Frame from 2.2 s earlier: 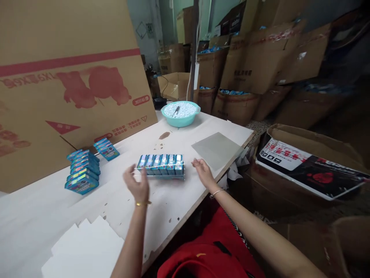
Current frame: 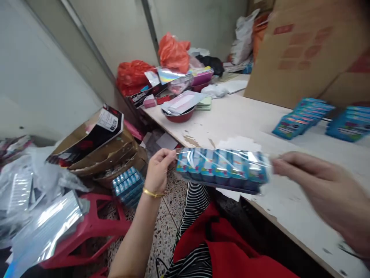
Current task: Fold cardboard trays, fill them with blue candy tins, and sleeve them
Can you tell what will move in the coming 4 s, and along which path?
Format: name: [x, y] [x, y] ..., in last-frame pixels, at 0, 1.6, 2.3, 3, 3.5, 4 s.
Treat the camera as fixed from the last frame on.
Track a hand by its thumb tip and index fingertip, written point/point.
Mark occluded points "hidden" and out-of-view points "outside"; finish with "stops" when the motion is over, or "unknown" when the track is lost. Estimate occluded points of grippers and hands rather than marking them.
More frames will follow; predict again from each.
white and blue cardboard tray: [243, 145] [243, 145] [239, 159] [274, 162] [279, 197] [291, 203]
left hand: [176, 151]/[174, 157] [171, 164]/[171, 166] [221, 182]/[229, 171] [258, 176]/[270, 180] [248, 204]/[269, 206] [277, 199]/[274, 203]
right hand: [272, 161]/[271, 168] [157, 170]/[157, 169] [254, 190]/[252, 196] [319, 209]/[347, 190] [326, 250]/[321, 233] [342, 263]/[326, 245]

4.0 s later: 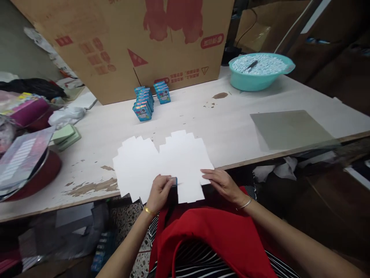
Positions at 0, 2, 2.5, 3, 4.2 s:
white and blue cardboard tray: [185, 164] [189, 157] [186, 155] [188, 161] [184, 161]
left hand: [173, 181]/[175, 184] [198, 180]/[195, 182] [196, 183]/[196, 179] [205, 183]/[205, 180] [181, 146]/[178, 147]
right hand: [209, 181]/[202, 178] [200, 182]/[193, 179] [198, 183]/[199, 170] [204, 165]/[199, 153] [202, 146]/[197, 146]

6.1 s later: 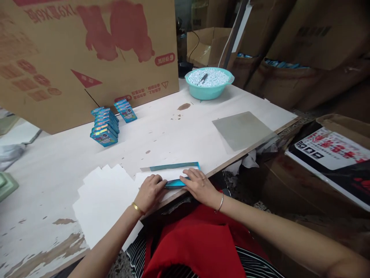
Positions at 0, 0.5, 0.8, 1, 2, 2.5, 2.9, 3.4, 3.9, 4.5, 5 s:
white and blue cardboard tray: [172, 176] [175, 175] [175, 173] [174, 173] [175, 169] [178, 171] [178, 170] [175, 163] [173, 163] [174, 163] [175, 166]
left hand: [167, 190]/[168, 184] [169, 187]/[166, 185] [170, 186]/[164, 187] [170, 185]/[165, 186] [162, 174]/[171, 169] [171, 198]/[175, 193] [178, 190]/[176, 197] [179, 190]/[182, 182] [183, 190]/[183, 182] [187, 186]/[181, 190] [188, 189]/[182, 194]
right hand: [185, 186]/[181, 180] [185, 183]/[185, 179] [184, 182]/[187, 180] [184, 180]/[184, 176] [185, 193]/[175, 181] [187, 193]/[191, 189] [198, 193]/[186, 190] [190, 184]/[184, 179] [189, 187]/[183, 181] [186, 186]/[190, 187] [187, 185]/[184, 168]

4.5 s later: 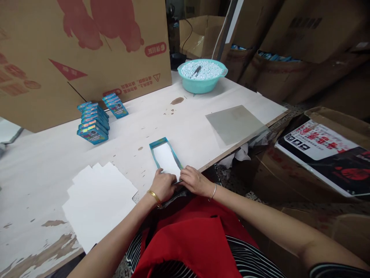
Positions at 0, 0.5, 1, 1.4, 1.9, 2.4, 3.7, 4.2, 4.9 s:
white and blue cardboard tray: [166, 160] [167, 162] [167, 173] [166, 174] [144, 160] [137, 158] stops
bunch of blue candy tins: [93, 133] [93, 133] [93, 133] [93, 133] [88, 139] [89, 137] [125, 127] stops
bunch of blue candy tins: [116, 106] [116, 106] [116, 106] [116, 106] [116, 106] [116, 106] [110, 107] [99, 104] [133, 145]
left hand: [179, 182]/[174, 186] [180, 185]/[175, 189] [167, 169]/[170, 162] [161, 161]/[161, 161] [88, 144]/[86, 120] [86, 143]/[88, 121] [116, 113]/[102, 92] [105, 113]/[84, 88] [132, 156]/[132, 132]
right hand: [179, 182]/[182, 182] [179, 181]/[176, 164] [176, 166]/[173, 164] [177, 165]/[170, 165] [149, 157]/[144, 146] [141, 154]/[137, 142] [138, 147]/[142, 139] [140, 145]/[141, 136] [144, 145]/[140, 140]

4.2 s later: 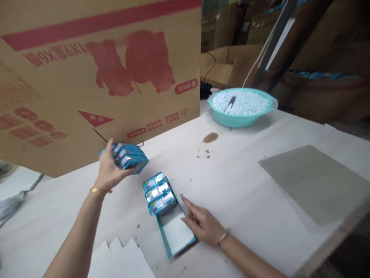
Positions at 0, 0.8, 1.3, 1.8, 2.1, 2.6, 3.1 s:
white and blue cardboard tray: [173, 224] [173, 225] [178, 215] [176, 218] stops
bunch of blue candy tins: [129, 158] [179, 232] [182, 220] [176, 232] stops
clear plastic sleeve: hidden hidden hidden [314, 168] [308, 168] [278, 219] [279, 220]
left hand: [137, 170]/[115, 142] [178, 257]/[177, 211] [186, 241]/[175, 199] outside/[226, 248] outside/[290, 277] [284, 258]/[265, 235] [264, 251]/[254, 235]
right hand: [184, 221]/[181, 198] [190, 223]/[182, 208] outside/[184, 215] [288, 170]/[286, 160] [292, 168]/[282, 162] [286, 226]/[266, 215] [258, 274]/[244, 223]

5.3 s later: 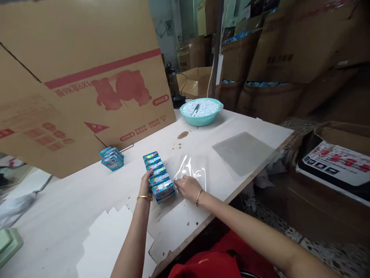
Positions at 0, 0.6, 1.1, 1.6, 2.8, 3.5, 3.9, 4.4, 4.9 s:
white and blue cardboard tray: hidden [178, 252] [197, 235] [198, 223] [194, 221] [191, 222] [188, 223] [188, 222] [187, 232]
bunch of blue candy tins: hidden [169, 212] [194, 199] [199, 192] [194, 191] [193, 192] [186, 193] [186, 195] [178, 205]
bunch of blue candy tins: hidden [158, 276] [188, 252] [201, 234] [194, 233] [193, 235] [192, 236] [193, 236] [192, 245]
clear plastic sleeve: [192, 173] [196, 173] [198, 169] [198, 167] [197, 166] [196, 172] [187, 172] [186, 197] [186, 231]
right hand: [181, 184]/[177, 186] [187, 181]/[184, 179] [191, 174]/[199, 181] [197, 173]/[199, 175] [200, 190]/[202, 193] [210, 201]/[209, 202] [203, 199]/[203, 200] [209, 218]/[211, 221] [223, 275]/[231, 277]

